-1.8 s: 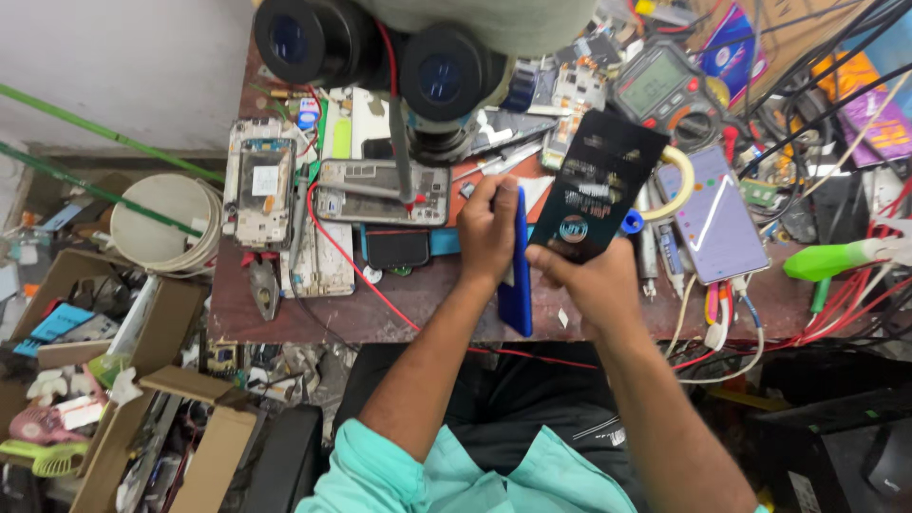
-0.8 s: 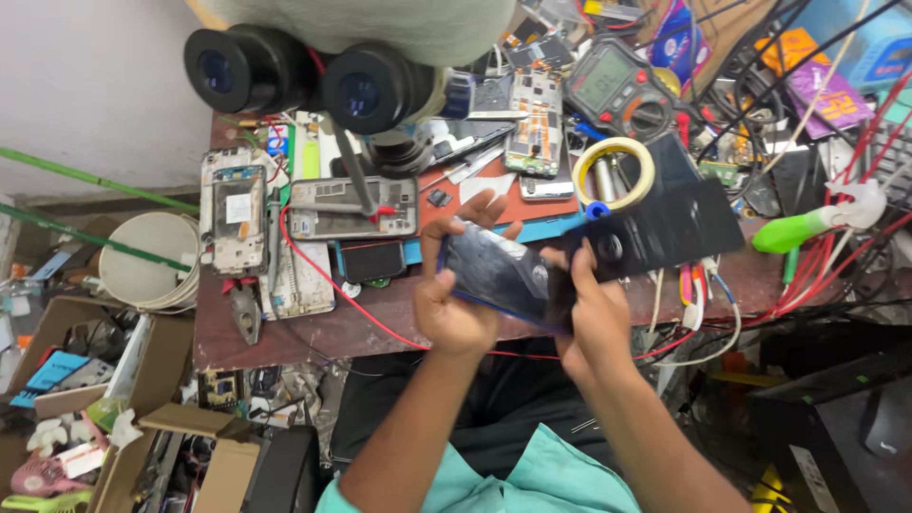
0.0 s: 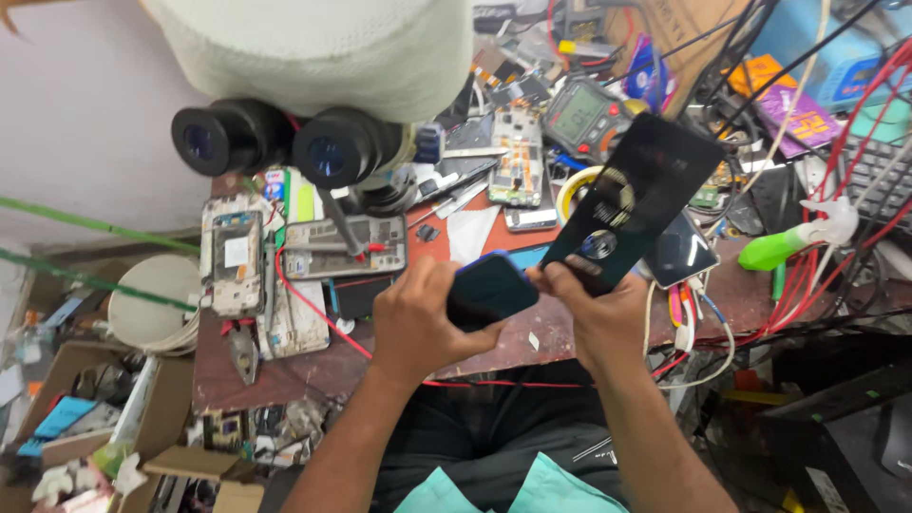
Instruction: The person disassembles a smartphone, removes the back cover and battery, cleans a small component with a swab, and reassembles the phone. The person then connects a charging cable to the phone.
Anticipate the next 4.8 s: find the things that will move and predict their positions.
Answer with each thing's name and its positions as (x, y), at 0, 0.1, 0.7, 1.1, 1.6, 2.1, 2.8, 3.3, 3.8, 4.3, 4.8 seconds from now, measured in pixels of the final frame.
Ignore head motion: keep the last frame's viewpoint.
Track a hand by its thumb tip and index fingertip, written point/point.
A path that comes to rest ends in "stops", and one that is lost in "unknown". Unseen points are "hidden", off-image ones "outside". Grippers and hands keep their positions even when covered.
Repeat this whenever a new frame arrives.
smartphone body: (487, 292) (482, 289) (482, 285) (469, 299) (469, 298) (485, 310) (476, 296) (481, 293) (498, 310) (472, 296) (456, 300)
black printed screen protector sheet: (631, 204) (610, 223) (528, 279) (495, 299) (489, 287) (479, 284) (518, 337) (470, 342) (415, 377) (434, 352) (525, 197)
left hand: (500, 319)/(459, 276) (498, 319)/(449, 282) (495, 313)/(447, 289) (494, 322)/(446, 290) (488, 322)/(446, 301) (511, 331)/(452, 305) (474, 316)/(444, 294) (449, 277)/(448, 281) (446, 285)/(447, 269) (451, 265)/(442, 252) (419, 259)/(460, 251)
right hand: (555, 269)/(556, 262) (543, 276)/(547, 269) (534, 281)/(533, 259) (522, 290)/(521, 261) (518, 281)/(516, 256) (526, 285)/(512, 255) (538, 302)/(534, 278) (500, 341)/(507, 287) (472, 328)/(458, 307) (478, 315)/(471, 284) (507, 250)/(496, 253)

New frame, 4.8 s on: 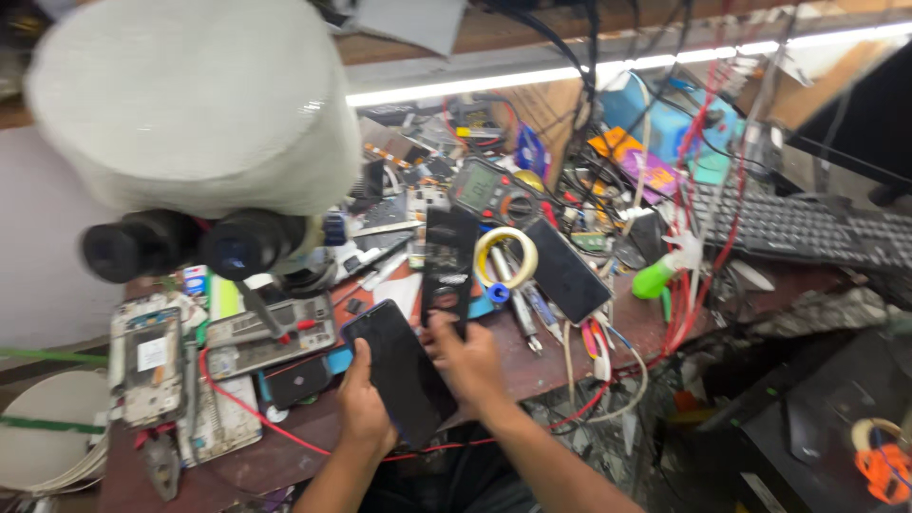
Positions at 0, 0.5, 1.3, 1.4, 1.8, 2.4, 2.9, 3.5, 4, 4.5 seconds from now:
smartphone body: (399, 373) (406, 370) (383, 349) (383, 349) (391, 372) (399, 389) (398, 399) (424, 424) (438, 445) (433, 434)
blue phone back cover: hidden hidden hidden hidden hidden (396, 390) (395, 399) (420, 428) (435, 447) (431, 437)
black printed screen protector sheet: (449, 266) (435, 236) (435, 236) (435, 236) (435, 236) (443, 299) (451, 330) (513, 331) (525, 339) (494, 326)
left hand: (358, 338)/(398, 325) (358, 328)/(406, 312) (339, 344)/(365, 305) (335, 342)/(363, 304) (339, 330)/(361, 297) (333, 335)/(356, 333) (337, 341)/(365, 342) (391, 361)/(407, 367) (389, 385)/(409, 391) (396, 377)/(410, 380)
right hand: (441, 317)/(432, 322) (437, 288)/(471, 247) (396, 409)/(396, 353) (394, 407)/(393, 350) (444, 241)/(481, 208) (413, 371)/(427, 337) (417, 397)/(418, 387) (444, 390)/(456, 380) (457, 403)/(476, 389) (447, 390)/(457, 381)

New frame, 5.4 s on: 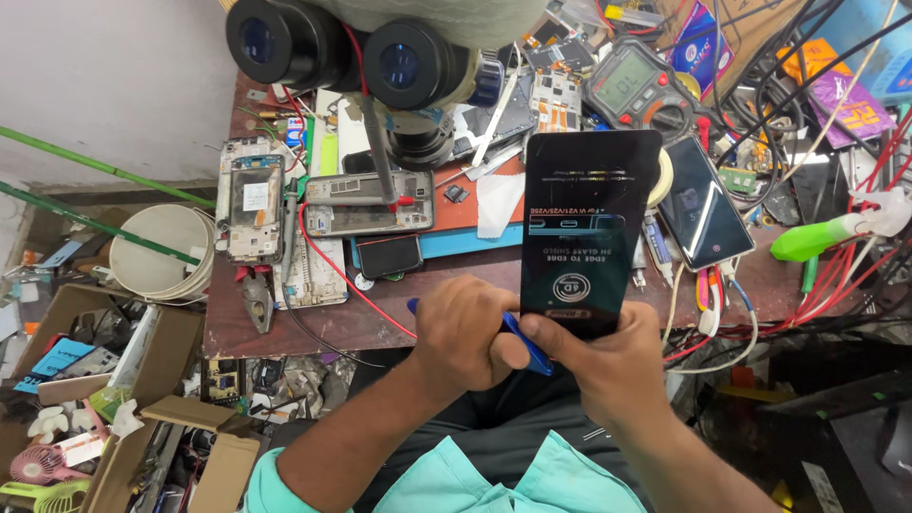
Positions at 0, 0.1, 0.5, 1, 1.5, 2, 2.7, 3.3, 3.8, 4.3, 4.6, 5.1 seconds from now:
smartphone body: (507, 326) (515, 328) (484, 331) (476, 328) (497, 346) (487, 314) (481, 260) (557, 239) (582, 233) (565, 241) (512, 267) (516, 256)
blue phone back cover: (504, 326) (512, 328) (477, 331) (469, 328) (490, 346) (485, 314) (478, 260) (547, 238) (572, 230) (557, 238) (508, 268) (483, 259)
black printed screen protector sheet: (586, 231) (582, 225) (574, 224) (541, 212) (532, 81) stops
left hand: (529, 352)/(513, 307) (550, 359)/(525, 288) (581, 375)/(559, 272) (586, 381)/(581, 269) (494, 230)/(499, 269) (448, 216)/(460, 222) (458, 229)/(474, 198) (551, 292)/(528, 231) (563, 313)/(549, 269) (529, 286)/(527, 254) (509, 252)/(493, 200) (476, 233)/(458, 189)
right hand: (533, 326)/(532, 310) (531, 318)/(532, 301) (544, 309)/(546, 301) (533, 295)/(539, 301) (560, 126)/(606, 85) (497, 324)/(490, 267) (493, 299)/(494, 239) (575, 235)/(551, 207) (600, 243)/(575, 206) (571, 249)/(574, 206) (521, 281)/(522, 232) (536, 260)/(536, 215)

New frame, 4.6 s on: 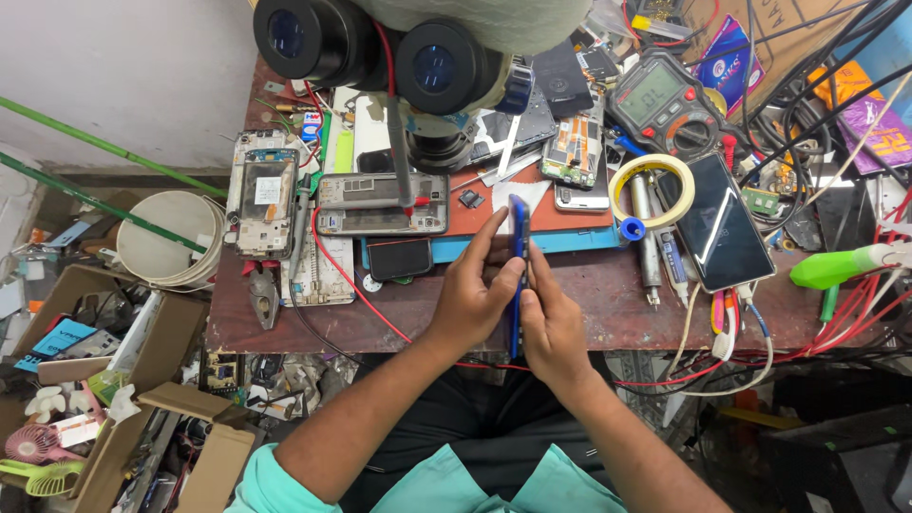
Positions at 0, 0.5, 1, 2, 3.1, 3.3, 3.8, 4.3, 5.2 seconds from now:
smartphone body: (520, 278) (524, 266) (550, 251) (574, 259) (594, 258) (593, 259) (594, 259) (596, 262) (597, 271)
blue phone back cover: (516, 278) (490, 268) (484, 256) (488, 266) (500, 283) (504, 284) (499, 284) stops
left hand: (518, 263)/(505, 208) (485, 241)/(469, 195) (453, 229)/(482, 205) (459, 238)/(496, 219) (503, 273)/(491, 211) (511, 277)/(492, 213) (496, 265)/(495, 217) (492, 264)/(501, 217) (483, 265)/(498, 226)
right hand: (529, 292)/(533, 242) (545, 271)/(547, 226) (590, 247)/(562, 212) (604, 240)/(563, 240) (600, 246)/(567, 219) (602, 247)/(567, 220) (601, 250)/(567, 222) (602, 249)/(567, 223) (604, 257)/(561, 230)

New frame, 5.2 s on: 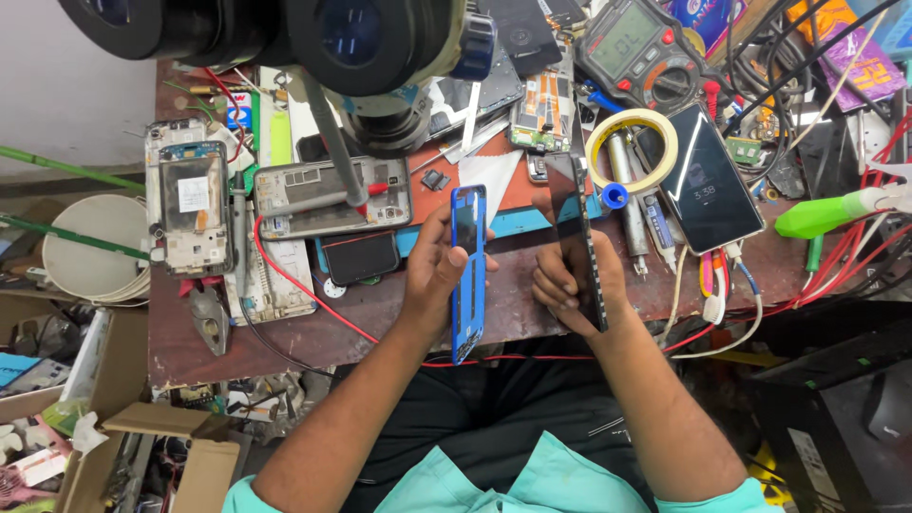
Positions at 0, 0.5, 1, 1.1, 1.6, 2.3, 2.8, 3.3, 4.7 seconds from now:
smartphone body: (577, 242) (583, 227) (579, 222) (579, 219) (571, 228) (454, 282) (452, 298) (513, 260) (501, 256)
blue phone back cover: (469, 274) (470, 249) (278, 263) (197, 216) (214, 186) stops
metal tweezers: (472, 114) (472, 114) (472, 114) (472, 114) (472, 114) (472, 114) (479, 61) (671, 149) (612, 249)
left hand: (455, 252)/(466, 203) (447, 214)/(498, 218) (260, 256)/(245, 207) (197, 216)/(180, 157) (223, 164)/(175, 129) (451, 317)/(431, 285) (432, 322)/(429, 301) (496, 281)/(493, 258) (520, 258)/(494, 250)
right hand: (583, 226)/(535, 201) (597, 221)/(542, 193) (585, 217)/(540, 189) (589, 213)/(542, 187) (575, 214)/(536, 182) (479, 291)/(464, 266) (469, 126)/(445, 117) (675, 145)/(691, 109) (564, 256)/(610, 242)

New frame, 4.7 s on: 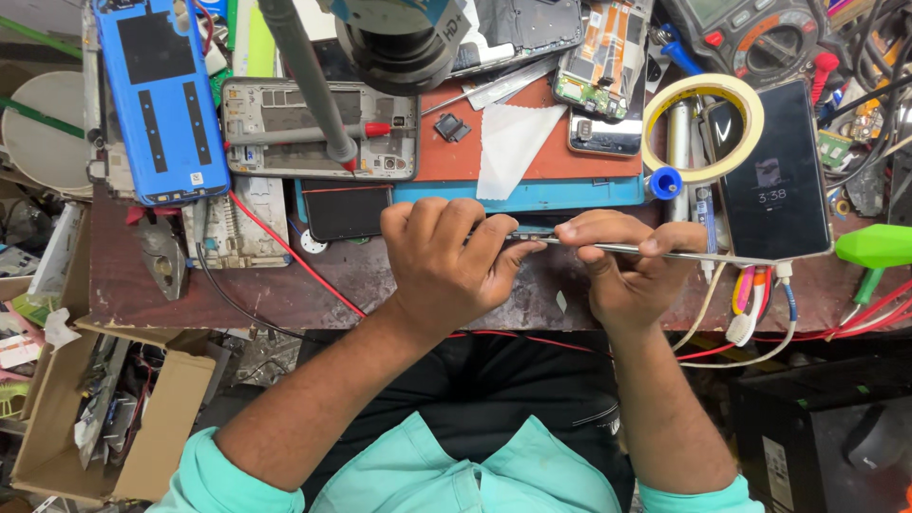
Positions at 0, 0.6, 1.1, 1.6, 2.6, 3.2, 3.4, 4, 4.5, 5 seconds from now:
smartphone body: (513, 235) (516, 238) (518, 235) (520, 234) (519, 231) (519, 222) (517, 221) (540, 201) (512, 198) (512, 195)
metal tweezers: (648, 251) (657, 246) (664, 251) (670, 249) (678, 265) (747, 280) outside (766, 209) (525, 104) (743, 170)
white wiping cloth: (513, 144) (513, 144) (513, 144) (513, 144) (513, 144) (513, 144) (513, 144) (513, 144) (506, 144) (633, 197)
left hand: (536, 241)/(507, 228) (516, 240)/(506, 227) (545, 251)/(507, 228) (527, 241)/(509, 227) (531, 243)/(506, 224) (534, 235)/(506, 220) (520, 235)/(504, 217) (519, 218)/(509, 187) (516, 214)/(491, 188) (528, 230)/(504, 158)
right hand: (588, 247)/(646, 241) (584, 249)/(642, 240) (591, 246)/(649, 240) (605, 244)/(659, 234) (610, 249)/(678, 250) (698, 251)/(759, 241) (868, 286)/outside (675, 191)/(693, 182) (532, 124)/(540, 97) (654, 184)/(679, 194)

